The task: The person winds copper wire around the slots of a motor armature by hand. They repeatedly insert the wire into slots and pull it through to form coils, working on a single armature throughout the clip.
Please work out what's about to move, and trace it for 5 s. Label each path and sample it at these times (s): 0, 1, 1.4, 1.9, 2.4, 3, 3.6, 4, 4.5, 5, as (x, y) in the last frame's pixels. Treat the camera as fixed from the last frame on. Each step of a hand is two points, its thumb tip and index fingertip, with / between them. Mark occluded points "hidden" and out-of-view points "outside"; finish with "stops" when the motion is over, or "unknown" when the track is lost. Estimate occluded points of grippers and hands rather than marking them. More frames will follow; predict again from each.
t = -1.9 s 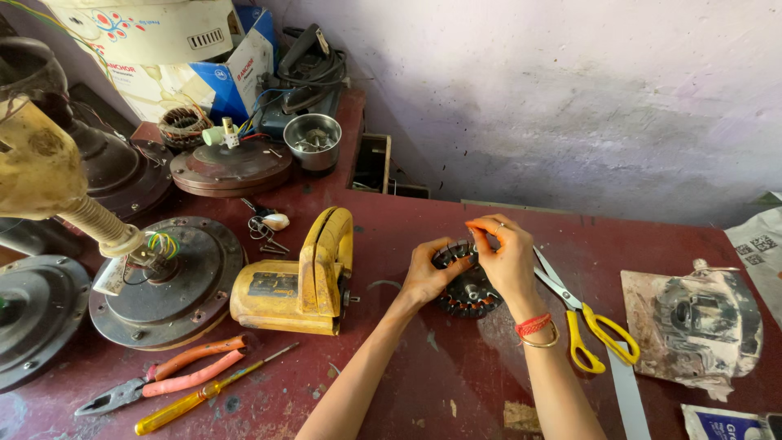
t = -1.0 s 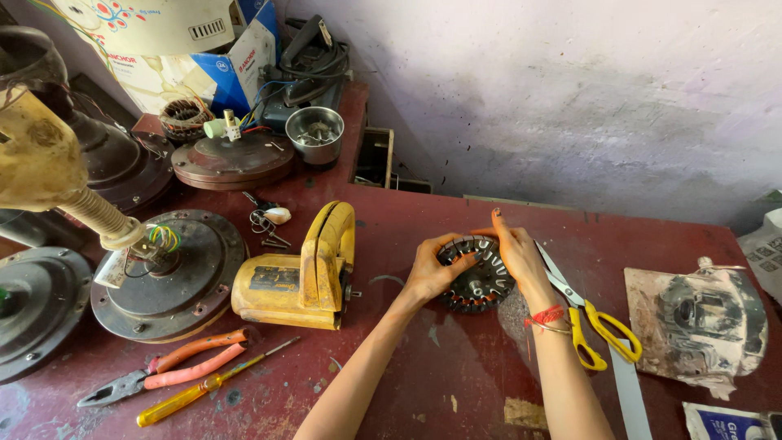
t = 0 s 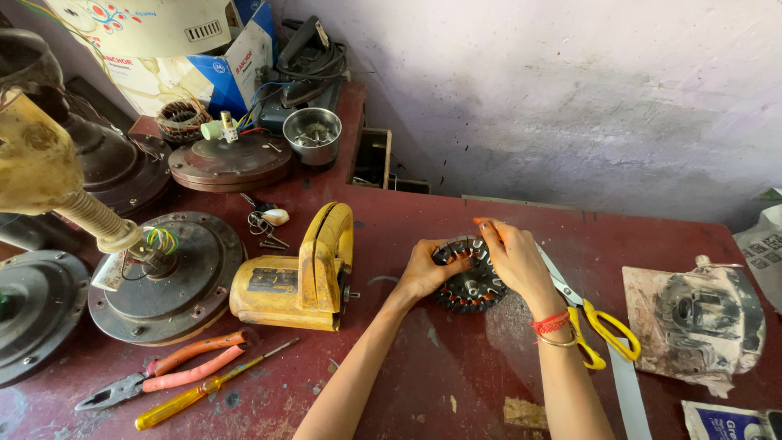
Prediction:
thin copper wire: (477, 232) (476, 239) (469, 252) (466, 254) (463, 260) hidden hidden (490, 279) (482, 226) (481, 238)
left hand: (470, 264)/(469, 253) (467, 264)/(467, 250) (468, 263)/(468, 250) (463, 261)/(465, 255) (471, 267)/(464, 249) (471, 268)/(454, 227) (461, 258)/(457, 228) (462, 255)/(459, 234) (460, 252)/(460, 234) (466, 256)/(470, 234)
right hand: (486, 225)/(482, 219) (492, 240)/(478, 219) (488, 259)/(473, 242) (484, 260)/(470, 244) (477, 269)/(464, 248) (479, 279)/(456, 253) (492, 297)/(464, 251) (499, 282)/(506, 280) (488, 217)/(493, 212) (486, 235)/(478, 237)

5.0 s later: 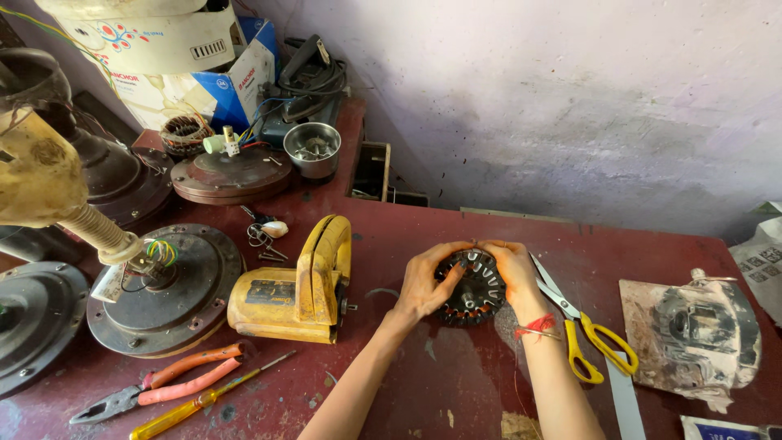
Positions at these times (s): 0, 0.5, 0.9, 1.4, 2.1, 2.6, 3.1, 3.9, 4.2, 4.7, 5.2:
thin copper wire: (479, 247) (488, 253) (490, 251) (481, 242) (474, 286) (476, 288) (473, 276) (468, 256) (484, 271) (479, 231) (481, 234)
left hand: (463, 265)/(468, 243) (463, 267)/(461, 255) (466, 275)/(463, 263) (466, 276)/(460, 269) (455, 285)/(434, 215) (542, 356)/(528, 211) (510, 311)/(510, 228) (464, 264)/(467, 241) stops
right hand: (484, 244)/(476, 245) (486, 252)/(476, 254) (493, 256)/(491, 254) (489, 240)/(492, 240) (480, 288)/(481, 280) (484, 289)/(483, 282) (485, 288)/(483, 282) (474, 257)/(472, 248) (493, 275)/(494, 272) (492, 223)/(493, 225) (487, 227)/(488, 225)

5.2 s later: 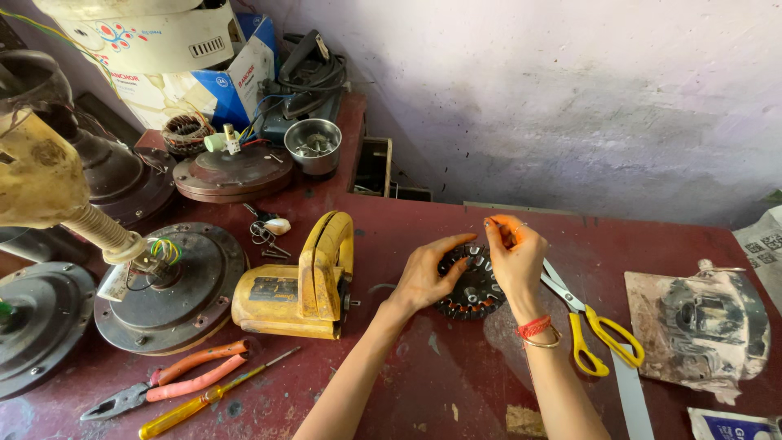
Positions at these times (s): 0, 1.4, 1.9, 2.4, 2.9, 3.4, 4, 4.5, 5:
thin copper wire: (484, 229) (479, 242) (473, 274) (475, 274) (464, 278) (467, 272) (471, 245) (476, 233) (481, 231)
left hand: (466, 263)/(473, 234) (463, 261)/(462, 263) (467, 265)/(468, 241) (461, 263)/(463, 237) (468, 263)/(466, 235) (456, 261)/(467, 235) (457, 256)/(466, 235) (467, 262)/(470, 234) (473, 260)/(471, 244)
right hand: (490, 221)/(491, 219) (486, 238)/(487, 236) (483, 277)/(481, 270) (481, 276)/(481, 272) (470, 283)/(472, 279) (472, 275)/(471, 269) (479, 244)/(477, 238) (480, 226)/(483, 218) (486, 226)/(490, 219)

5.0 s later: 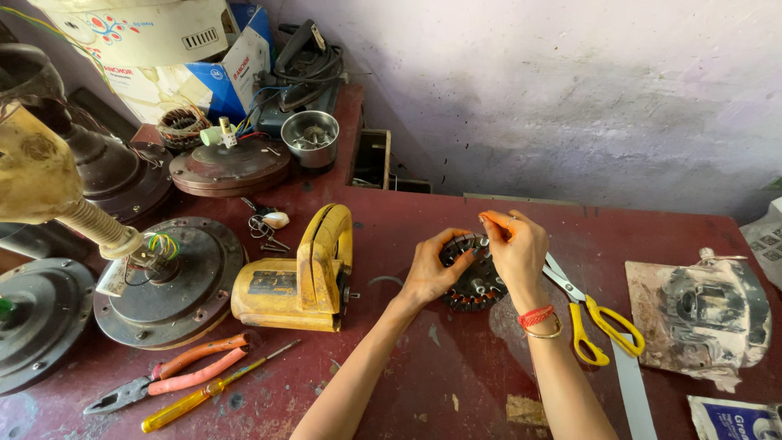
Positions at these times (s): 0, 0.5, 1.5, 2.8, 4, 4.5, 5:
thin copper wire: (480, 224) (479, 226) (495, 236) (517, 215) (505, 230) (505, 251) (509, 281)
left hand: (473, 252)/(470, 236) (472, 251)/(475, 227) (463, 253)/(465, 248) stops
right hand: (486, 218)/(489, 212) (486, 224)/(481, 222) (503, 237)/(498, 240) (544, 206)/(539, 183) (510, 213)/(486, 191) (501, 229)/(484, 223) (522, 281)/(481, 258)

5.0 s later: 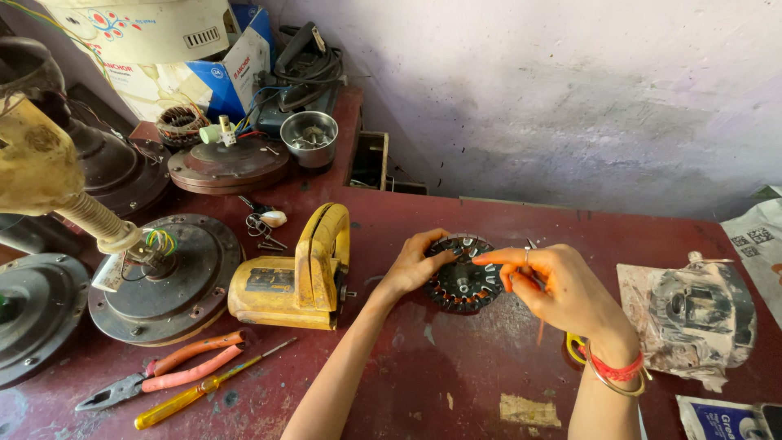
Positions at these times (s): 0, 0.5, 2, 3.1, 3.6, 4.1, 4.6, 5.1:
thin copper wire: (503, 279) (489, 339) (465, 250) (482, 263) (481, 222) (472, 229) (481, 234) (491, 235)
left hand: (454, 252)/(455, 246) (453, 253)/(458, 242) (457, 256)/(466, 234) (470, 257)/(465, 251) (467, 253)/(455, 233) (464, 253)/(461, 230) (460, 257)/(454, 254) (462, 261)/(461, 251)
right hand: (517, 279)/(476, 256) (483, 313)/(455, 311) (471, 271)/(467, 250) (491, 270)/(494, 269) (495, 219)/(494, 215) (478, 226)/(475, 221) (486, 234)/(479, 237) (501, 235)/(500, 229)

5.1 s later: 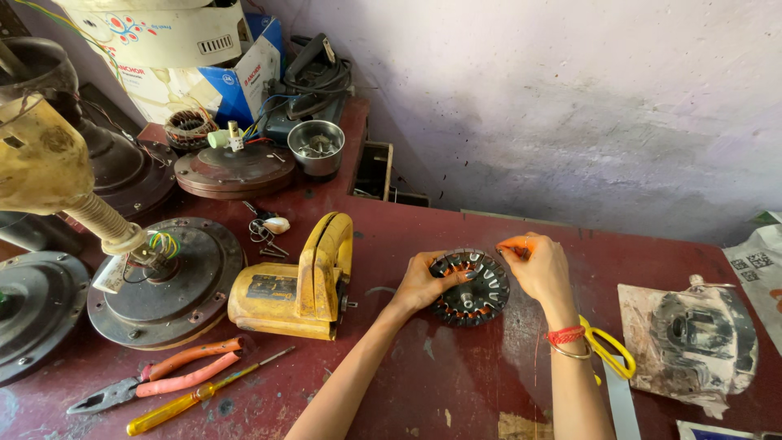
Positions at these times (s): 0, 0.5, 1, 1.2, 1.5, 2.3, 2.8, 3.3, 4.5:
thin copper wire: (496, 251) (503, 256) (505, 249) (503, 250) (494, 246) (475, 287) (479, 277) (474, 291) (486, 266)
left hand: (467, 276)/(466, 265) (466, 277)/(465, 267) (468, 277)/(467, 266) (468, 278)/(469, 256) (466, 280)/(469, 263) (467, 278)/(466, 267) (466, 279)/(465, 266) (465, 279)/(464, 261) (459, 264)/(466, 247)
right hand: (506, 251)/(505, 245) (516, 256)/(517, 252) (513, 248)/(514, 243) (511, 248)/(511, 242) (507, 240)/(509, 236) (483, 287)/(479, 283) (487, 279)/(485, 273) (491, 295)/(482, 290) (505, 269)/(505, 268)

